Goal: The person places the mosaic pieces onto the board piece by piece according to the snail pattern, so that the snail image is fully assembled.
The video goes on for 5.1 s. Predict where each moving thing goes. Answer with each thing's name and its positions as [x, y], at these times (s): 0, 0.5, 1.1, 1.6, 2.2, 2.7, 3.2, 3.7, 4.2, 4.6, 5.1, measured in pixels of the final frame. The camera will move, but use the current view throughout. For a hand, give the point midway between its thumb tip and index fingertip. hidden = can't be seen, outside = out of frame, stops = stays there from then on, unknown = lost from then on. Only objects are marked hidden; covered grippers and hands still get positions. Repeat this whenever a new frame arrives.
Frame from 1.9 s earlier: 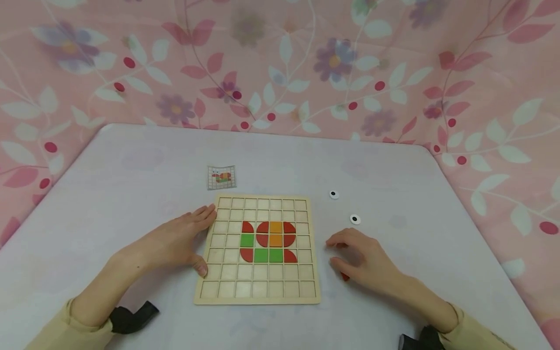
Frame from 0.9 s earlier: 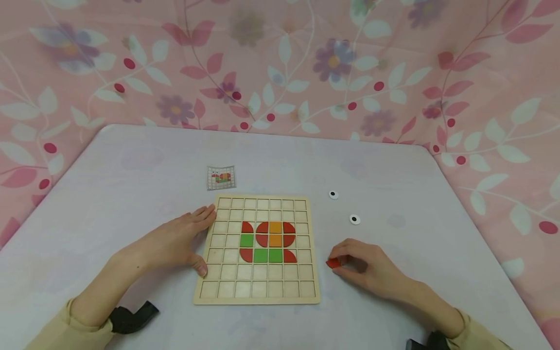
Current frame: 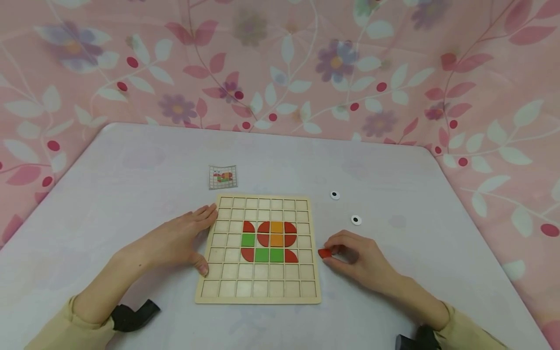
red quarter-circle mosaic piece: [326, 253] [287, 248] [281, 243] [271, 238] [252, 234] [240, 231] [237, 229] stops
right hand: [322, 258] [284, 253] [277, 244] [265, 244] [248, 236] [238, 233] stops

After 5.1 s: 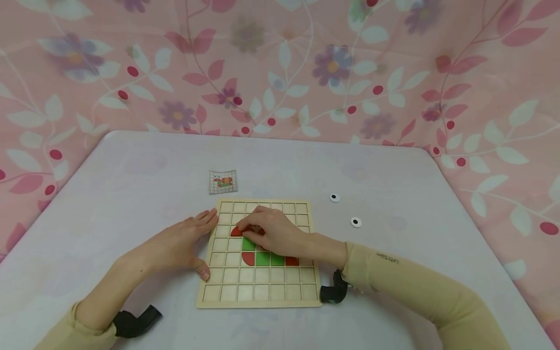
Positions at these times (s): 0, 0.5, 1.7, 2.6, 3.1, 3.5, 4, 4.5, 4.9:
round white eye piece with black pupil: [334, 197] [334, 197] [335, 198] [299, 206] [264, 218] [253, 217] stops
right hand: [238, 233] [238, 232] [335, 200] [298, 209] [261, 221] [248, 220] [247, 221] [284, 219] [335, 221]

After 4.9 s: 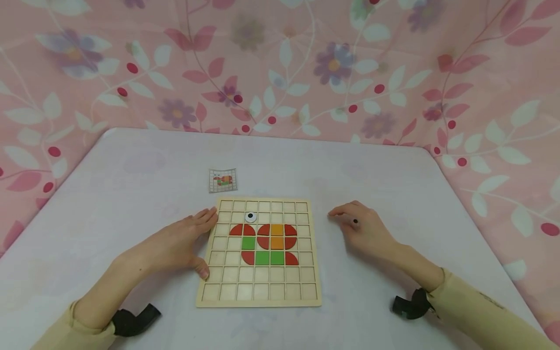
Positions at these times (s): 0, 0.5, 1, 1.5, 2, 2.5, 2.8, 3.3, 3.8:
round white eye piece with black pupil: [355, 221] [355, 222] [345, 222] [323, 216] [287, 214] [254, 214] [243, 217] [237, 217] [237, 217]
right hand: [335, 221] [353, 223] [345, 224] [320, 219] [282, 218] [247, 216] [235, 219] stops

